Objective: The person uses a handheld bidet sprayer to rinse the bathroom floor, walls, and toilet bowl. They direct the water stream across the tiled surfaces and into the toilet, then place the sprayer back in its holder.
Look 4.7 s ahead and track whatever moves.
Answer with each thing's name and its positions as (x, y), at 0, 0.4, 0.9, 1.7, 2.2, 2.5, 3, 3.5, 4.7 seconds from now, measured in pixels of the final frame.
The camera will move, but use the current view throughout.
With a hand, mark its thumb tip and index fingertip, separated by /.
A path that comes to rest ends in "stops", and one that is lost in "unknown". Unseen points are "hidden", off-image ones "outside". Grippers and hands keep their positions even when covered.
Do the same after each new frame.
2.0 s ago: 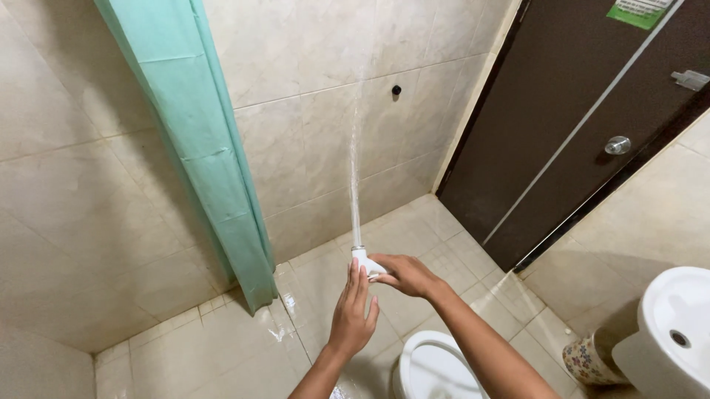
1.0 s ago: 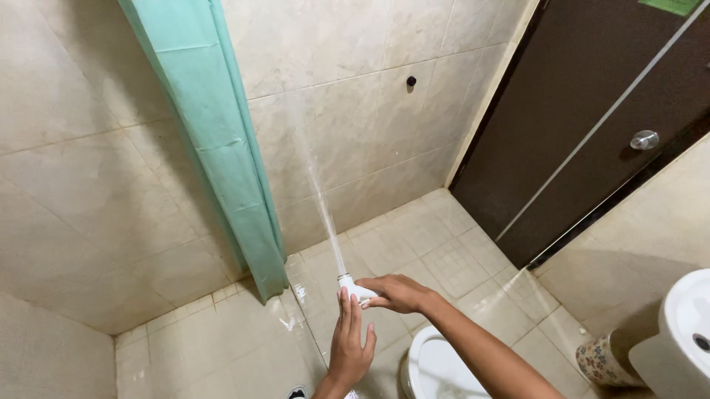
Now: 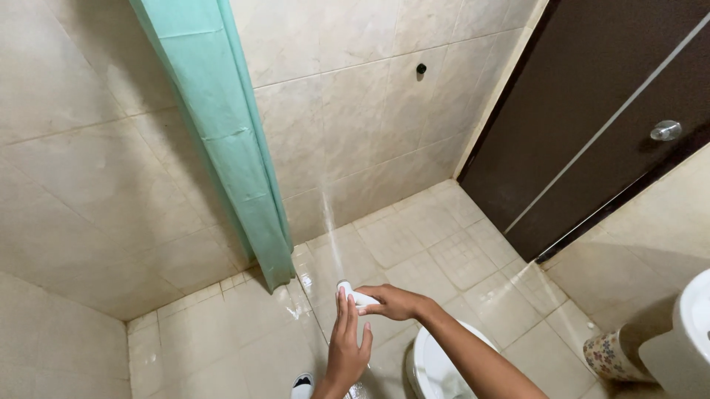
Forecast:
white handheld bidet sprayer with hose: (357, 297) (356, 291) (381, 262) (427, 244) (427, 253) (418, 263) (399, 278) (373, 286) (359, 295)
left hand: (366, 324)/(349, 292) (364, 319)/(347, 288) (389, 298)/(374, 263) (428, 280)/(419, 244) (427, 284)/(420, 249) (417, 290)/(410, 257) (399, 303)/(392, 269) (375, 306)/(365, 275) (366, 311)/(351, 282)
right hand: (357, 312)/(348, 299) (357, 306)/(352, 289) (386, 277)/(382, 257) (429, 261)/(428, 235) (425, 267)/(424, 247) (414, 276)/(411, 257) (394, 289)/(390, 274) (369, 296)/(363, 283) (360, 306)/(350, 290)

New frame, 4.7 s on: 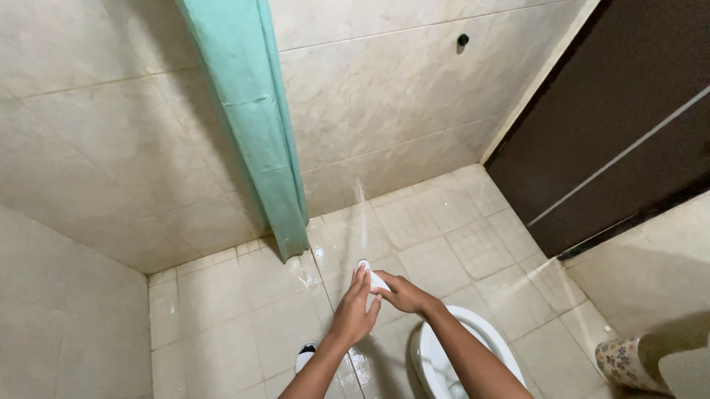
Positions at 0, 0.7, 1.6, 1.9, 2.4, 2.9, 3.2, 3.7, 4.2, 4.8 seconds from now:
white handheld bidet sprayer with hose: (373, 279) (389, 263) (401, 245) (415, 247) (447, 236) (488, 236) (506, 246) (522, 283) (498, 296) (484, 305)
left hand: (378, 297)/(366, 265) (393, 281)/(383, 253) (398, 258)/(398, 234) (411, 259)/(414, 237) (443, 243)/(448, 224) (484, 240)/(491, 226) (499, 245)/(510, 238) (514, 275)/(534, 274) (493, 283)/(516, 291) (477, 291)/(501, 303)
right hand: (373, 291)/(364, 273) (385, 271)/(387, 260) (395, 248)/(399, 238) (408, 248)/(414, 239) (440, 236)/(448, 231) (482, 234)/(485, 229) (501, 240)/(507, 239) (516, 274)/(529, 282) (495, 290)/(505, 306) (480, 297)/(492, 314)

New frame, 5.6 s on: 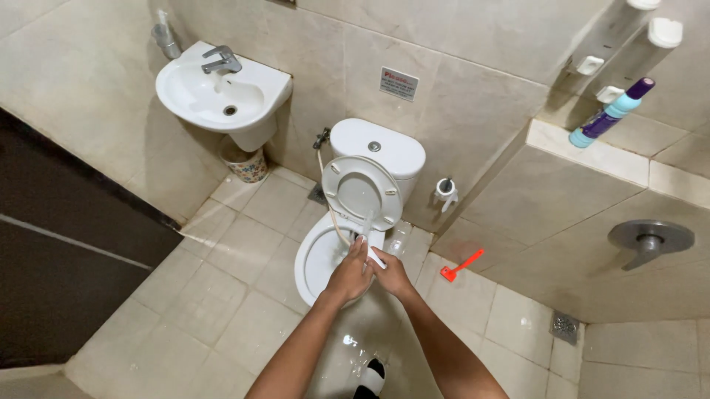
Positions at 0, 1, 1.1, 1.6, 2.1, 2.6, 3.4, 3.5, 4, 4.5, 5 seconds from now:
white handheld bidet sprayer with hose: (373, 255) (417, 253) (418, 255) (425, 264) (413, 260) (385, 220) (338, 198) (333, 203) (320, 175) (302, 146) (292, 133)
left hand: (368, 265)/(362, 241) (414, 255)/(414, 235) (415, 256)/(417, 235) (419, 265)/(433, 246) (406, 261)/(425, 242) (389, 225)/(387, 200) (338, 210)/(340, 190) (335, 213)/(337, 192) (315, 183)/(312, 164) (303, 153)/(292, 139) (293, 146)/(292, 126)
right hand: (368, 260)/(370, 247) (409, 255)/(413, 243) (412, 257)/(416, 245) (416, 267)/(428, 259) (401, 263)/(415, 255) (375, 233)/(384, 221) (346, 209)/(342, 182) (342, 209)/(336, 188) (323, 183)/(327, 170) (300, 152)/(309, 133) (308, 138)/(282, 127)

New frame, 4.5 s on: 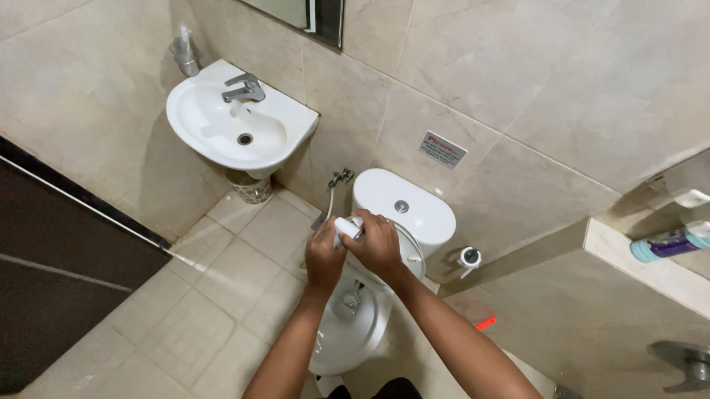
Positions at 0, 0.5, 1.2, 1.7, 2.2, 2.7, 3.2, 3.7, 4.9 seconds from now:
white handheld bidet sprayer with hose: (345, 228) (337, 214) (340, 172) (328, 167) (332, 171) (337, 174) (338, 180) (337, 179) (347, 171)
left hand: (343, 235)/(334, 218) (334, 226)/(338, 206) (348, 176)/(333, 156) (332, 166)/(327, 161) (337, 171)/(330, 166) (340, 172)/(337, 171) (340, 183)/(342, 182) (340, 184)/(339, 182) (345, 191)/(332, 178)
right hand: (343, 238)/(355, 215) (354, 221)/(328, 210) (350, 168)/(342, 164) (335, 166)/(329, 160) (340, 172)/(334, 167) (343, 172)/(341, 169) (345, 178)/(345, 178) (343, 179)/(342, 179) (357, 177)/(344, 159)

